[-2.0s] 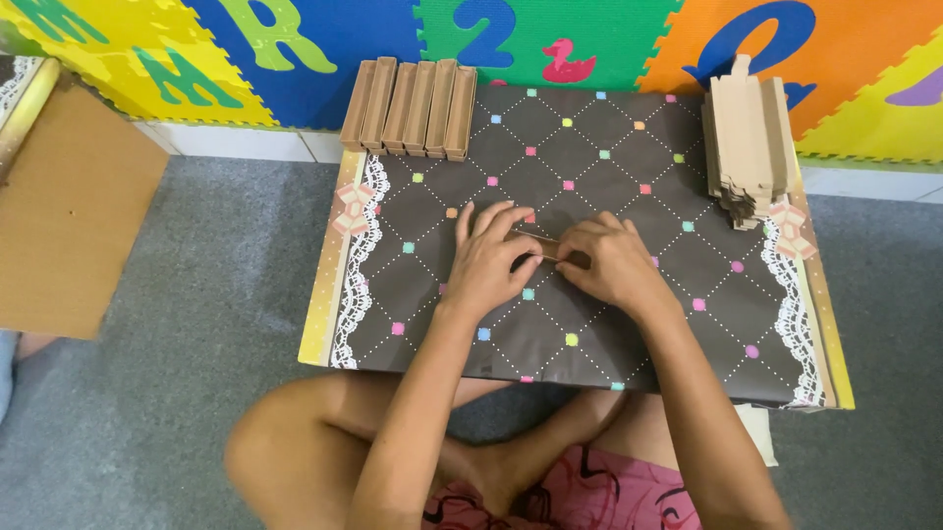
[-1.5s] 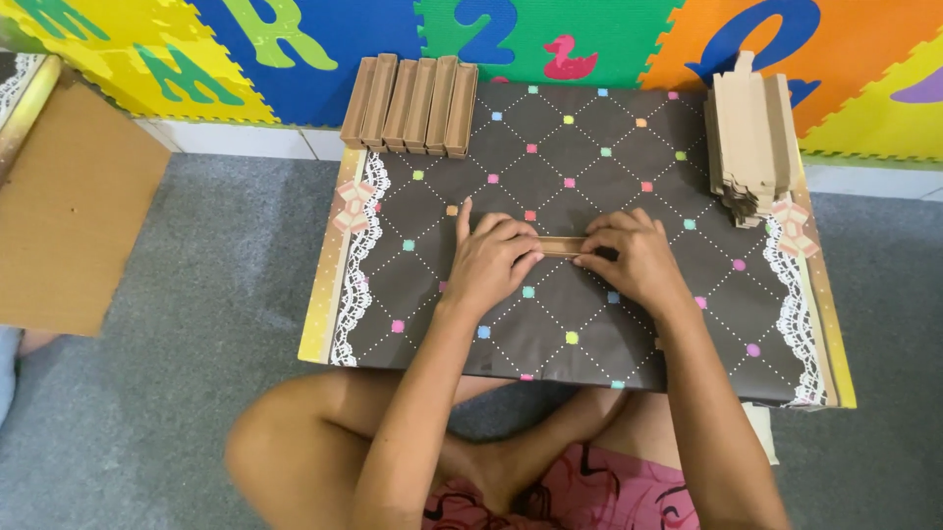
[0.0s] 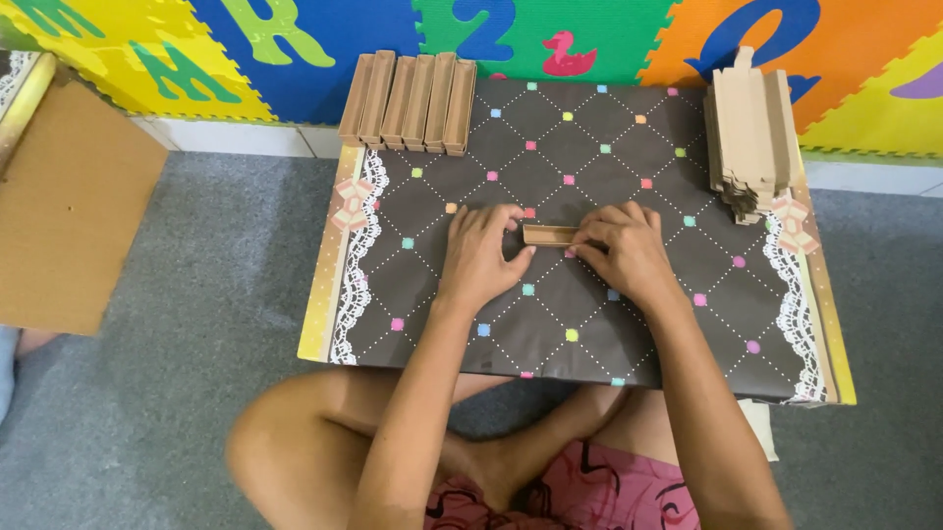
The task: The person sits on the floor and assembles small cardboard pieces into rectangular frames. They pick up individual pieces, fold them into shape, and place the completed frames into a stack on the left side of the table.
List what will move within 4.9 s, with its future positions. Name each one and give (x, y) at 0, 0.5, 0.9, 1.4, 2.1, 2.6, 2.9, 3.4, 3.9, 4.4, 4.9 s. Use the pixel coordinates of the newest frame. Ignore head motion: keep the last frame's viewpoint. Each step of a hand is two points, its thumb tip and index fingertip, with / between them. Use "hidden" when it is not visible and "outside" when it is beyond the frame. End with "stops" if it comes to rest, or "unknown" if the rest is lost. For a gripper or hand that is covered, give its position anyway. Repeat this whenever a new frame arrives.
narrow folded cardboard frame: (575, 237) (577, 241) (577, 242) (568, 242) (567, 243) (567, 241) (566, 254) (545, 279) (584, 283) (576, 245) (567, 238)
left hand: (530, 254)/(521, 215) (527, 253)/(532, 228) (528, 253)/(534, 227) (529, 252)/(536, 243) (530, 251)/(544, 244) (537, 258)/(541, 245) (555, 267)/(549, 256) (543, 257)/(547, 244) (538, 260)/(539, 252) (535, 255)/(539, 229) (536, 251)/(539, 245)
right hand: (573, 255)/(577, 247) (565, 255)/(565, 249) (552, 243)/(554, 236) (578, 243)/(578, 235) (590, 247)/(590, 240) (604, 239)/(619, 219) (595, 232)/(599, 224) (578, 225)/(583, 217) (550, 241)/(546, 238) (555, 260)/(554, 232) (586, 255)/(589, 247)

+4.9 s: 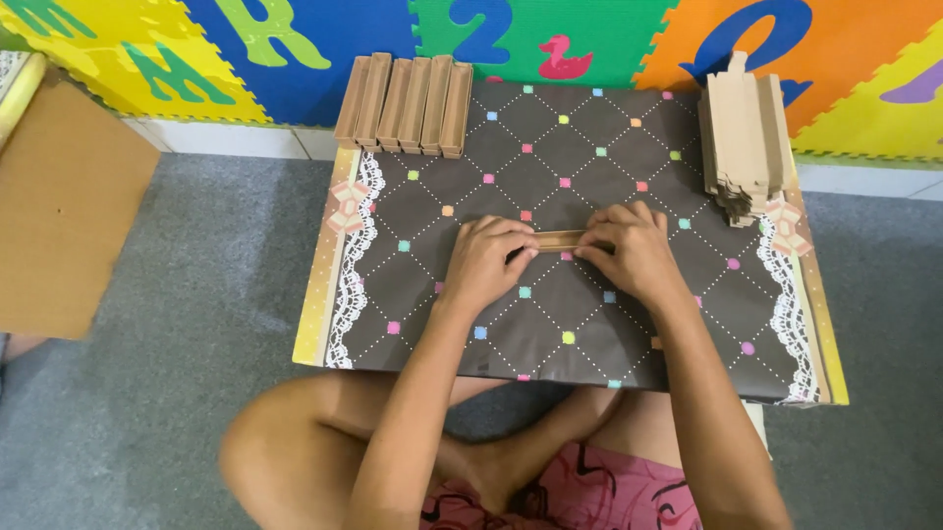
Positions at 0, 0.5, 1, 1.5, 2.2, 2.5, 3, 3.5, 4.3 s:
narrow folded cardboard frame: (563, 240) (573, 237) (584, 235) (578, 240) (550, 239) (546, 242) (546, 238) (557, 242) (558, 235)
right hand: (582, 257)/(585, 249) (603, 253)/(608, 247) (622, 252)/(634, 211) (615, 236)/(613, 230) (558, 238)/(561, 234) (548, 243)/(549, 233) (546, 260)/(551, 250) (576, 262)/(583, 256) (597, 248)/(598, 239)

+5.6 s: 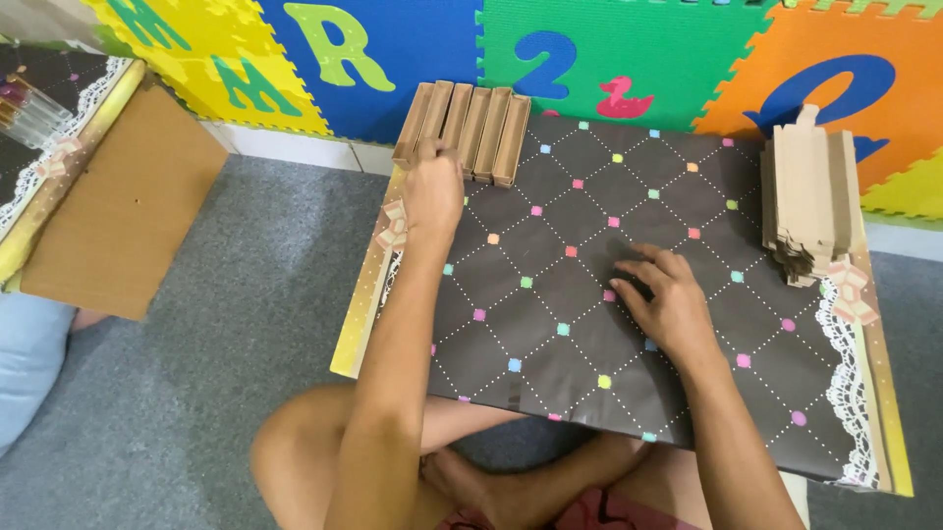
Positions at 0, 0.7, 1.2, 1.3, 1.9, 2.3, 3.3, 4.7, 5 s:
flat cardboard blank with tabs: (809, 185) (809, 185) (809, 185) (812, 173) (803, 179) (754, 156) (610, 317) (598, 305) (600, 295)
left hand: (457, 166)/(452, 165) (646, 207)/(664, 180) (733, 218)/(759, 188) (735, 217)/(764, 189) (735, 225)/(767, 190) (685, 213)/(692, 190) (578, 342)/(580, 335) (556, 335)/(556, 316) (559, 301)/(553, 303)
right hand: (616, 283)/(618, 268) (682, 261)/(689, 248) (763, 200)/(771, 191) (749, 205)/(763, 196) (787, 201)/(779, 192) (767, 209)/(765, 200) (624, 345)/(623, 337) (628, 338)/(632, 325) (634, 314)/(642, 303)

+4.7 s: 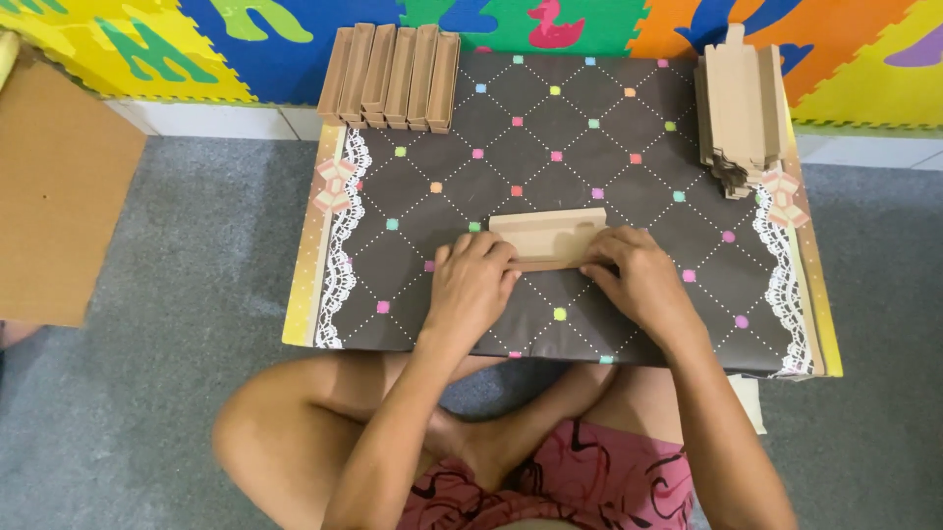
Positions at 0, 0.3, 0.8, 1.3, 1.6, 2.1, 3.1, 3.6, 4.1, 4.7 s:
flat cardboard blank with tabs: (550, 243) (551, 231) (548, 232) (548, 234) (550, 233) (552, 231) (555, 207) (550, 211) (548, 210) (547, 204)
left hand: (513, 280)/(512, 261) (513, 245)/(507, 247) (530, 253)/(536, 248) (542, 289)/(522, 242) (547, 288)/(543, 247) (512, 254)/(518, 218) (508, 220)/(508, 192) (530, 242)/(536, 228) (553, 267)/(539, 221) (517, 240)/(490, 193)
right hand: (583, 273)/(586, 259) (586, 249)/(593, 237) (581, 249)/(583, 237) (564, 279)/(575, 238) (560, 275)/(569, 239) (583, 259)/(576, 213) (583, 220)/(593, 191) (580, 228)/(577, 207) (560, 256)/(562, 218) (589, 246)/(595, 211)

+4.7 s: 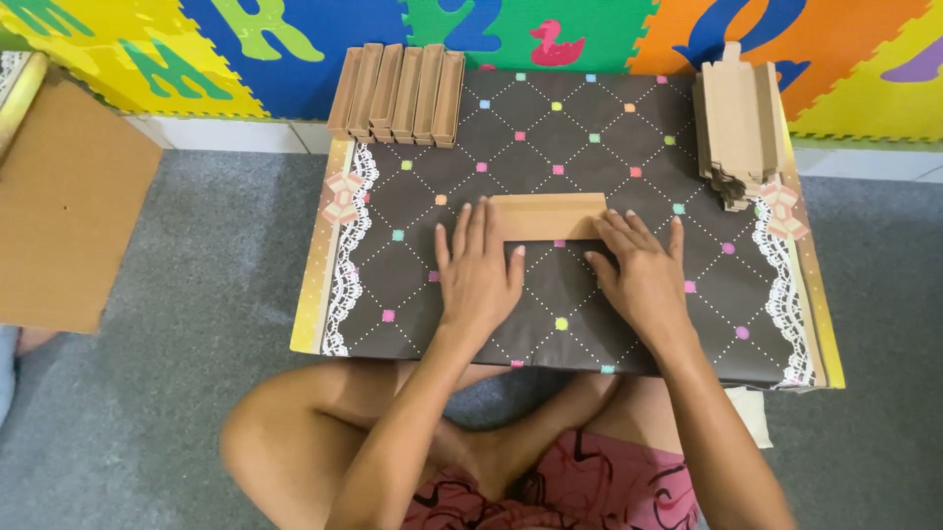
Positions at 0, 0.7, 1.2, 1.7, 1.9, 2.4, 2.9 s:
flat cardboard blank with tabs: (547, 216) (579, 222) (564, 246) stops
left hand: (519, 251)/(493, 205) (558, 321)/(583, 307) (532, 265)/(539, 264) (548, 263)/(545, 265) (542, 252)/(550, 241) (546, 253)/(545, 234) (522, 247)/(521, 234)
right hand: (589, 257)/(595, 223) (592, 240)/(603, 206) (587, 233)/(587, 232) (577, 269)/(576, 254) (583, 264)/(581, 247) (552, 279)/(547, 261) (594, 288)/(595, 264)

